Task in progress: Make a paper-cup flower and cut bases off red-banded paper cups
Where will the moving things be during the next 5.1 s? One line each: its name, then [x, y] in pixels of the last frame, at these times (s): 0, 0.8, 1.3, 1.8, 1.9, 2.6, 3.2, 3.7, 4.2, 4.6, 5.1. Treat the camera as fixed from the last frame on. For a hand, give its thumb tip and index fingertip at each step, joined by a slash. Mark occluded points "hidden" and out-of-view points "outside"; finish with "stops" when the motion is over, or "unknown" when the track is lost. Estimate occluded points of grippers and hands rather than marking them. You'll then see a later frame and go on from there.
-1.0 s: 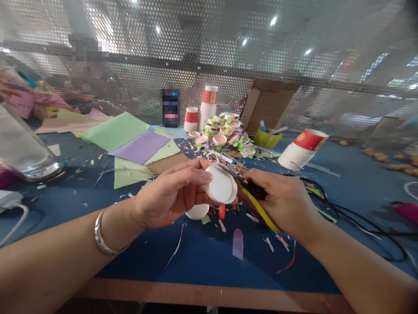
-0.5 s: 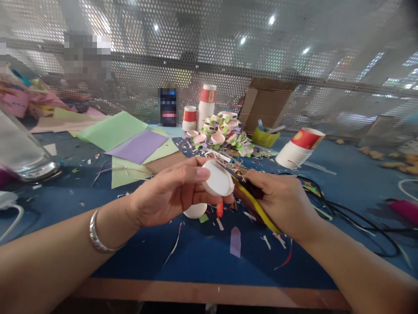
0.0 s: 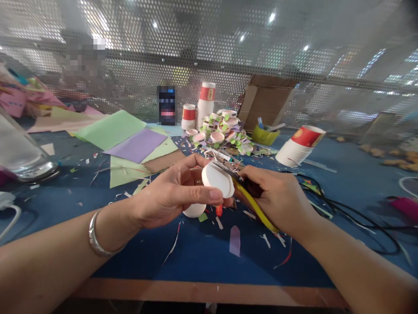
left hand: [225, 194]/[213, 176] [223, 196]/[216, 179] [218, 184]/[218, 171] [217, 181]/[215, 173] [216, 178]/[216, 173] [216, 179]/[222, 174] [216, 177]/[228, 175] [220, 184]/[214, 171] [223, 193]/[213, 176] [220, 181]/[212, 171] [221, 176]/[218, 174]
right hand: [229, 184]/[243, 191] [233, 185]/[243, 192] [234, 184]/[251, 197] [233, 185]/[247, 195] [234, 184]/[247, 195] [235, 186]/[246, 195] [237, 186]/[253, 199] [234, 183]/[249, 194] [236, 186]/[248, 195] [235, 185]/[245, 193] [234, 187]/[249, 197]

